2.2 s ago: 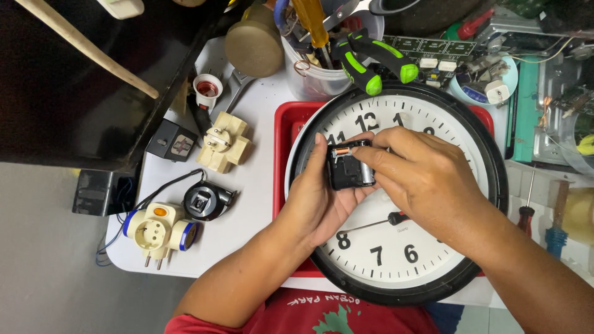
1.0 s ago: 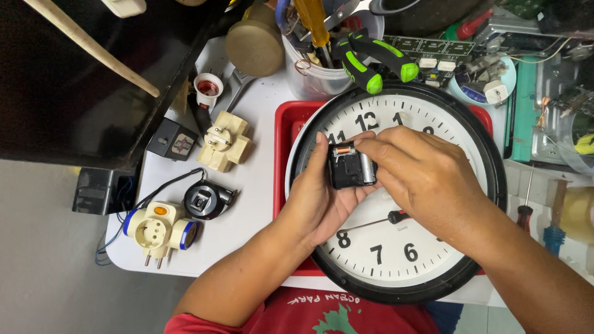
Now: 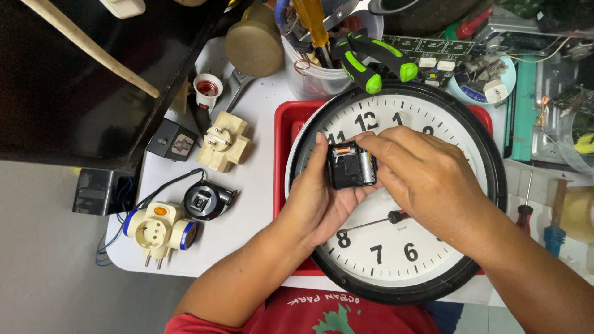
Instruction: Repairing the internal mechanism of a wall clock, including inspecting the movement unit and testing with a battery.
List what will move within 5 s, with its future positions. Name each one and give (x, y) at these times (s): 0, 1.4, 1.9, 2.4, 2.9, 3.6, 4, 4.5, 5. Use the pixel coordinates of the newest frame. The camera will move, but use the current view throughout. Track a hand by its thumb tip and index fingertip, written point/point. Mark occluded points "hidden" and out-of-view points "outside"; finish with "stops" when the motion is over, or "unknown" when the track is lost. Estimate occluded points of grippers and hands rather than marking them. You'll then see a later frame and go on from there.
black clock movement unit: (352, 164) (352, 164) (352, 167) (352, 168) (351, 167) (351, 167) (352, 165) (365, 176) (404, 177)
silver AA battery: (367, 164) (368, 164) (368, 167) (368, 168) (367, 168) (367, 167) (368, 165) (383, 177) (423, 179)
left hand: (321, 133)/(368, 135) (321, 134)/(368, 136) (323, 134)/(378, 140) (322, 134)/(378, 140) (322, 133)/(377, 140) (322, 133)/(377, 139) (323, 133)/(376, 138) (334, 142)/(392, 149) (374, 139)/(433, 150)
right hand: (385, 152)/(357, 138) (389, 154)/(362, 138) (405, 154)/(383, 127) (404, 151)/(380, 129) (402, 152)/(379, 130) (404, 155)/(378, 129) (399, 153)/(381, 128) (417, 171)/(409, 139) (392, 213)/(440, 147)

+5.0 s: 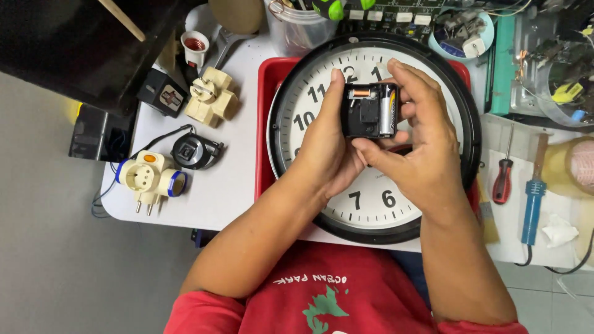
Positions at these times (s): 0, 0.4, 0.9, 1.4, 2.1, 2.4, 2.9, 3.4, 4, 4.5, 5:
black clock movement unit: (370, 110) (380, 143) (387, 172) (402, 176) (431, 197) (433, 202) (422, 192) stops
silver AA battery: (388, 110) (398, 145) (404, 175) (422, 178) (455, 195) (455, 196) (441, 187) stops
left hand: (340, 71)/(396, 82) (348, 104)/(404, 113) (361, 133)/(407, 143) (370, 136)/(424, 146) (381, 153)/(449, 150) (383, 166)/(432, 153) (378, 164)/(428, 155) (380, 162)/(427, 154) (381, 163)/(425, 157) (383, 162)/(433, 158) (383, 162)/(434, 155)
right hand: (358, 140)/(395, 66) (368, 172)/(403, 114) (374, 194)/(411, 150) (397, 211)/(423, 145) (439, 245)/(450, 152) (453, 246)/(437, 159) (444, 229)/(418, 152) (444, 227)/(417, 151) (447, 228)/(420, 151) stops

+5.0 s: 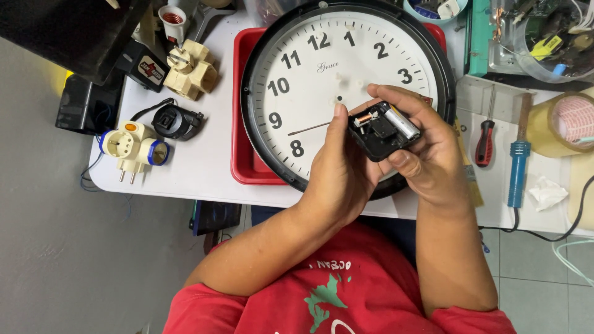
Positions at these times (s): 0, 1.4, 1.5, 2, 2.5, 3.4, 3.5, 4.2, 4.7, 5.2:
black clock movement unit: (383, 130) (352, 127) (354, 126) (350, 126) (350, 126) (350, 129) (345, 126) (347, 125) stops
silver AA battery: (401, 122) (368, 124) (370, 124) (366, 123) (366, 123) (365, 126) (361, 123) (363, 122) stops
left hand: (341, 105)/(394, 97) (313, 100)/(372, 104) (314, 99)/(369, 102) (314, 98)/(371, 104) (314, 98)/(369, 106) (313, 101)/(369, 104) (310, 100)/(363, 101) (309, 99)/(362, 100) (313, 100)/(363, 101) (314, 100)/(368, 102)
right hand: (396, 156)/(381, 92) (389, 144)/(367, 107) (387, 132)/(363, 106) (374, 142)/(350, 109) (372, 142)/(351, 111) (373, 145)/(350, 111) (371, 144)/(366, 114) (372, 146)/(348, 106) (373, 153)/(357, 106) (374, 154)/(360, 106)

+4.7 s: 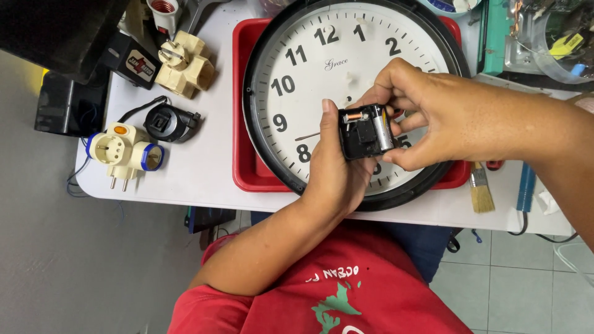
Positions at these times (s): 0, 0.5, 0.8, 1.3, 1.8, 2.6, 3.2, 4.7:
black clock movement unit: (365, 132) (367, 132) (364, 131) (365, 131) (365, 131) (360, 125) (356, 121) (298, 112)
silver AA battery: (382, 129) (385, 130) (383, 129) (385, 129) (385, 129) (394, 125) outside (521, 108)
left hand: (326, 102)/(381, 104) (328, 103)/(387, 105) (326, 102)/(385, 99) (325, 101)/(387, 109) (326, 100)/(385, 101) (322, 97)/(382, 92) (315, 92)/(373, 85) (255, 85)/(313, 75)
right hand: (392, 162)/(375, 109) (393, 162)/(378, 109) (395, 159)/(372, 108) (391, 160)/(371, 107) (390, 160)/(373, 104) (400, 130)/(384, 93) outside/(589, 25) (512, 113)/(517, 104)

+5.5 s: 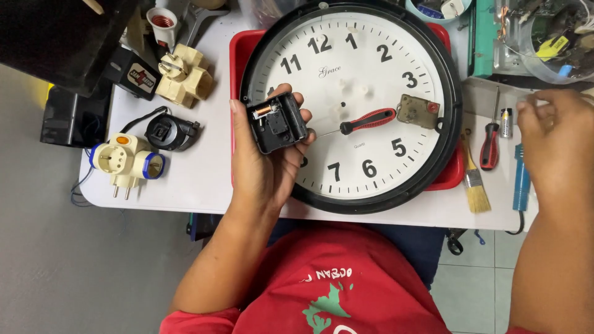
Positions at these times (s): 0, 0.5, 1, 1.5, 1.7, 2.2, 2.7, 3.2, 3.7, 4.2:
black clock movement unit: (277, 122) (307, 121) (319, 122) (319, 123) (320, 123) (321, 124) (323, 124) stops
left hand: (233, 102)/(286, 89) (265, 110)/(302, 88) (286, 118)/(307, 87) (288, 119)/(308, 88) (288, 121)/(309, 89) (291, 120)/(313, 90) (293, 121)/(315, 89) (294, 120)/(319, 91) (297, 127)/(317, 93) (299, 127)/(317, 94)
right hand: (523, 102)/(534, 96) (469, 116)/(476, 100) (332, 138)/(335, 113) (320, 136)/(324, 110) (322, 134)/(326, 110) (321, 135)/(326, 112) (324, 135)/(329, 114) (326, 140)/(331, 126) stops

